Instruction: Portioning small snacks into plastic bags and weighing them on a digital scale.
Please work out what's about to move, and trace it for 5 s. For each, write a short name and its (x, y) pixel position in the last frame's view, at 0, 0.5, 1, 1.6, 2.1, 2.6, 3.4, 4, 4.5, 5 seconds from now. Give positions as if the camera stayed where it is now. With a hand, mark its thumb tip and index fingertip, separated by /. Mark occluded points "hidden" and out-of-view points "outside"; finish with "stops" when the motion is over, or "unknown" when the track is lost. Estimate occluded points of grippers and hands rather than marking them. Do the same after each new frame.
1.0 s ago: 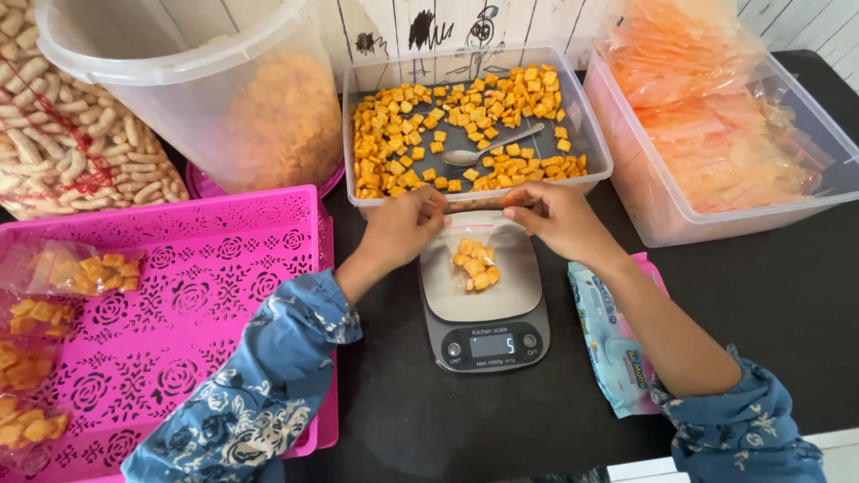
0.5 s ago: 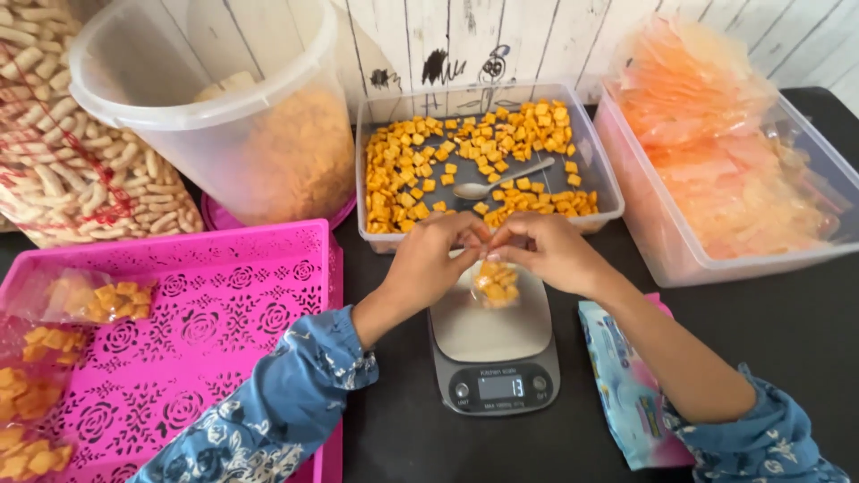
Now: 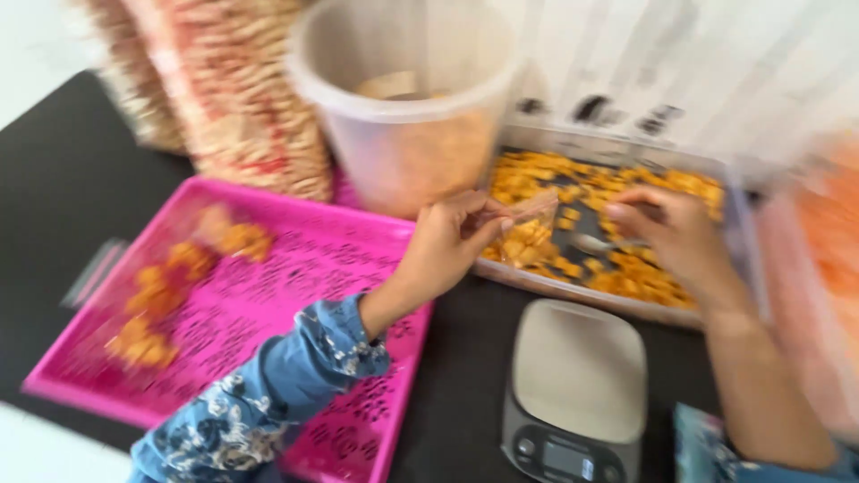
small clear bag filled with orange snacks: (528, 235) (213, 260) (225, 275) stops
small empty clear zip bag: hidden hidden hidden hidden hidden outside outside outside (643, 202) (635, 209)
left hand: (508, 223)/(508, 221) (173, 257)/(170, 240) (454, 261)/(469, 248) (629, 256)/(632, 250) (619, 263)/(630, 259) (622, 268)/(630, 265) outside outside (635, 220)/(642, 201) (634, 215)/(630, 211)
right hand: (611, 211)/(609, 209) (612, 216)/(611, 208) (634, 218)/(631, 207) outside outside outside outside outside (664, 204)/(670, 199) (613, 230)/(628, 229)

